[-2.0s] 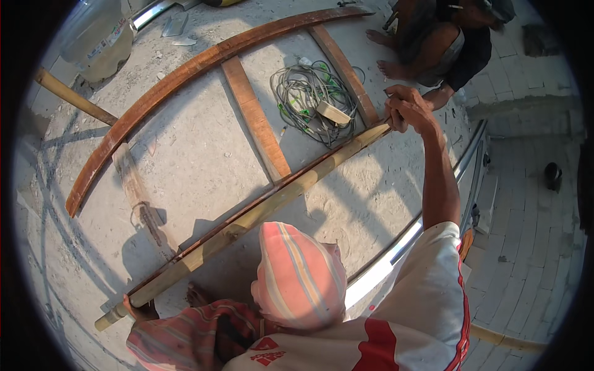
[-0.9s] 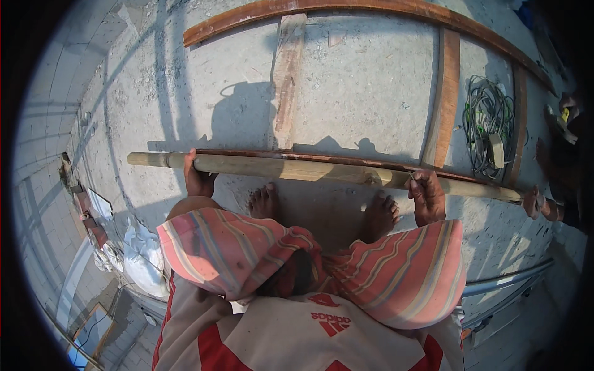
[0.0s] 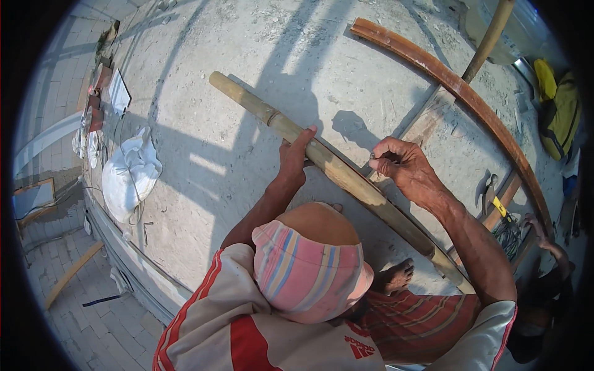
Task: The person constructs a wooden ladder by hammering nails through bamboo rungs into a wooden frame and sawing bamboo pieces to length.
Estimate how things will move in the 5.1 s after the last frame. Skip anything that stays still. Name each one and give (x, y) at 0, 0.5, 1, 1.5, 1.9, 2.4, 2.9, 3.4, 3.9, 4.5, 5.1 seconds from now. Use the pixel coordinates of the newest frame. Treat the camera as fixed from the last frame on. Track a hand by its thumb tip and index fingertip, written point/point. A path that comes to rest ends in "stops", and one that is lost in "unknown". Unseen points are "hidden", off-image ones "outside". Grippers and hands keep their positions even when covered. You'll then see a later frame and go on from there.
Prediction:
long bamboo pole: (371, 198) (351, 184) (388, 214) (396, 211) (399, 215) (403, 221) (403, 221) (394, 212) (385, 208) stops
claw hammer with yellow and black handle: (497, 204) (497, 204) (497, 204) (497, 204) (497, 204) (497, 204) (497, 204) (494, 201) (491, 198) (411, 173) (387, 162)
metal nail: (370, 160) (345, 150) (330, 159) (338, 157) (341, 150) (330, 148) (322, 141) (319, 142) (323, 146) (333, 152) (330, 155)
left hand: (312, 130)/(306, 132) (315, 125)/(307, 128) (307, 126)/(300, 127) (320, 159)/(311, 130) (338, 155)/(345, 138) (332, 149)/(337, 145) (328, 141)/(328, 143) (326, 140)/(326, 142) (327, 145)/(326, 145) (336, 154)/(336, 149) (333, 158)/(335, 145)
right hand: (371, 162)/(377, 164) (340, 153)/(342, 151) (336, 164)/(336, 157) (343, 166)/(344, 149) (345, 158)/(347, 149) (339, 160)/(339, 151) (418, 142)/(418, 137) (496, 214)/(502, 198) (492, 205)/(498, 207) (420, 195)/(423, 191) (394, 185)/(404, 173)

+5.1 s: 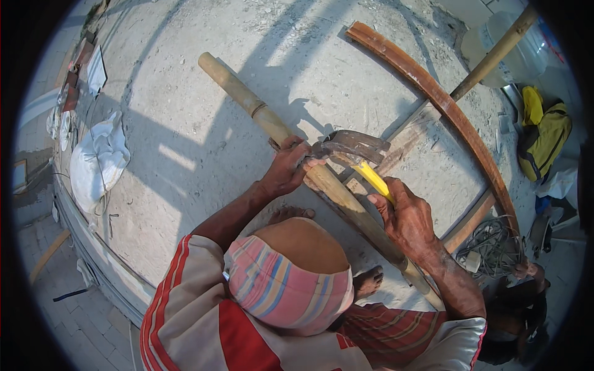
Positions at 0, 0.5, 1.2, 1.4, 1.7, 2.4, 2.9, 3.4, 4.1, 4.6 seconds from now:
long bamboo pole: (357, 215) (361, 219) (362, 219) (361, 217) (365, 221) (364, 218) (395, 206) (410, 202) (406, 201) (406, 199)
claw hammer with yellow and black handle: (371, 176) (370, 176) (393, 165) (452, 165) (398, 169) (394, 219) (431, 213) (437, 210) (450, 203) (473, 204)
metal nail: (307, 160) (309, 161) (314, 161) (312, 159) (314, 161) (321, 160) (360, 150) (383, 154) (381, 157) (379, 157)
left hand: (311, 163)/(313, 150) (307, 165)/(314, 153) (309, 168)/(319, 159) (306, 167)/(316, 159) (318, 168)/(319, 159) (317, 164)/(320, 159) (356, 158)/(351, 157) (378, 160)/(380, 157) stops
right hand: (375, 198)/(385, 186) (375, 199)/(386, 188) (390, 195)/(404, 180) (417, 193)/(433, 172) (388, 195)/(403, 192) (378, 247)/(389, 234) (414, 235)/(425, 230) (421, 229)/(429, 221) (424, 219)/(436, 221) (439, 216)/(450, 220)

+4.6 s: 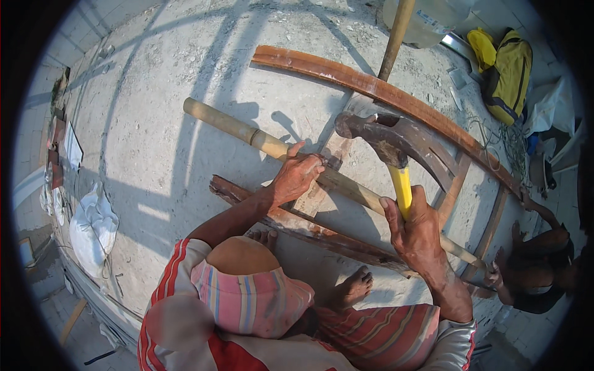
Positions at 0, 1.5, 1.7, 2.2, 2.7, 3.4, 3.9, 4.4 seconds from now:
long bamboo pole: (362, 195) (360, 197) (357, 193) (337, 232) (321, 244) (315, 240) (309, 238) (309, 237)
claw hammer with yellow and black handle: (400, 181) (403, 192) (404, 212) (411, 245) (388, 249) (370, 246) (358, 258) (351, 258)
metal nail: (321, 162) (317, 170) (316, 166) (303, 213) (300, 229) (279, 219) (286, 222) (272, 215)
left hand: (320, 169)/(320, 165) (300, 181)/(309, 147) (282, 169)/(292, 148) (259, 223)/(268, 195) (260, 233)/(268, 209) (239, 223)/(256, 199) (245, 212)/(252, 200) (234, 204)/(238, 195)
right hand: (383, 204)/(400, 204) (393, 212)/(408, 215) (394, 230)/(406, 233) (394, 259)/(404, 268) (372, 262)/(384, 266) (359, 264)/(373, 267) (341, 273)/(357, 272) (338, 277)/(355, 275)

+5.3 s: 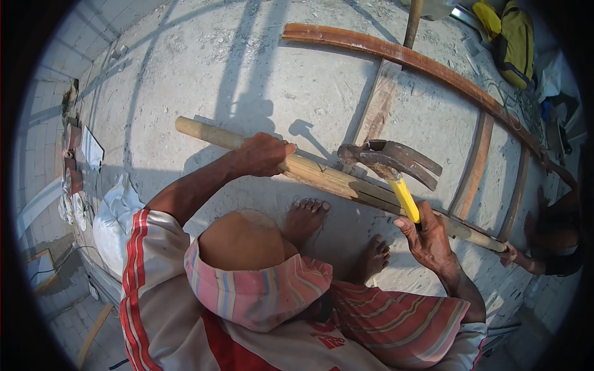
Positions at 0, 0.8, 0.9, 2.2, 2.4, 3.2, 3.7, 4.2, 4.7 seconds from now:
long bamboo pole: (364, 192) (363, 187) (362, 186) (380, 184) (369, 182) (371, 194) (368, 182) (365, 182) (362, 190)
claw hammer with yellow and black handle: (403, 195) (421, 189) (432, 192) (378, 202) (487, 179) (383, 203) (388, 182) (386, 190) (373, 192)
left hand: (281, 166)/(282, 153) (286, 168)/(284, 154) (285, 168)/(283, 154) (291, 171)/(291, 157) (278, 171)/(281, 155) (282, 177)/(284, 157) (285, 173)/(287, 153) (285, 171)/(288, 149) (273, 183)/(279, 158)
right hand: (397, 222)/(410, 213) (399, 218)/(411, 209) (406, 217)/(418, 206) (376, 218)/(393, 211) (422, 211)/(430, 207) (380, 216)/(396, 212) (388, 214)/(404, 207) (386, 219)/(403, 211) (373, 218)/(389, 209)

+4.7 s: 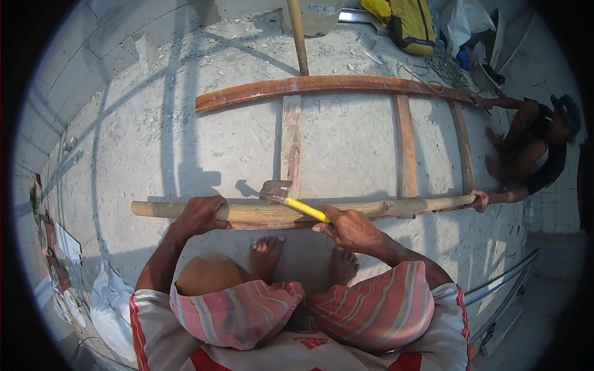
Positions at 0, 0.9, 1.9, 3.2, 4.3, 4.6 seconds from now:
long bamboo pole: (320, 212) (350, 204) (350, 204) (350, 204) (329, 170) (337, 198)
claw hammer with yellow and black handle: (304, 209) (426, 242) (439, 253) (433, 246) (417, 245) (423, 244)
metal nail: hidden hidden (464, 181) (423, 158) hidden hidden
left hand: (224, 233)/(221, 210) (339, 216)/(341, 184) (465, 182)/(461, 179) (430, 150)/(429, 139) (381, 214)/(371, 197) (382, 219)/(375, 203)
right hand: (313, 231)/(327, 218) (412, 243)/(407, 250) (426, 248)/(425, 254) (422, 242)/(418, 249) (409, 243)/(405, 247) (413, 243)/(410, 248)

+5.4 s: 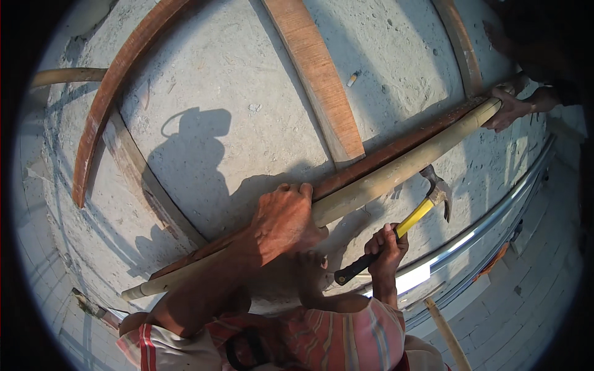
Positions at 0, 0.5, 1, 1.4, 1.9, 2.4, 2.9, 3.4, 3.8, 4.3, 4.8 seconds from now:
long bamboo pole: (325, 211) (340, 190) (337, 193) (353, 206) (353, 206) (355, 205) (319, 199) (295, 207) (292, 211) (286, 213) (290, 208)
claw hammer with yellow and black handle: (413, 219) (405, 226) (400, 219) (394, 230) (396, 231) (397, 233) (413, 249) (425, 257) (441, 239) (452, 265) (470, 275)
metal nail: hidden hidden hidden (305, 177) (357, 198) (359, 198) (341, 184) (354, 181) (366, 183) (361, 186) (359, 183)
left hand: (314, 229)/(302, 195) (313, 216)/(302, 185) (312, 213)/(303, 178) (334, 168)/(324, 122) (387, 191)/(363, 134) (387, 203)/(371, 156) (366, 190)/(356, 172) (361, 186)/(359, 175) (370, 189)/(372, 173) stops
right hand: (389, 225)/(389, 229) (378, 234)/(379, 238) (373, 230)/(373, 236) (369, 243)/(370, 246) (370, 245)/(370, 248) (372, 248)/(372, 251) (401, 277)/(413, 263) (410, 287)/(426, 278) (418, 270)/(433, 267) (424, 287)/(439, 284) (433, 292)/(446, 286)

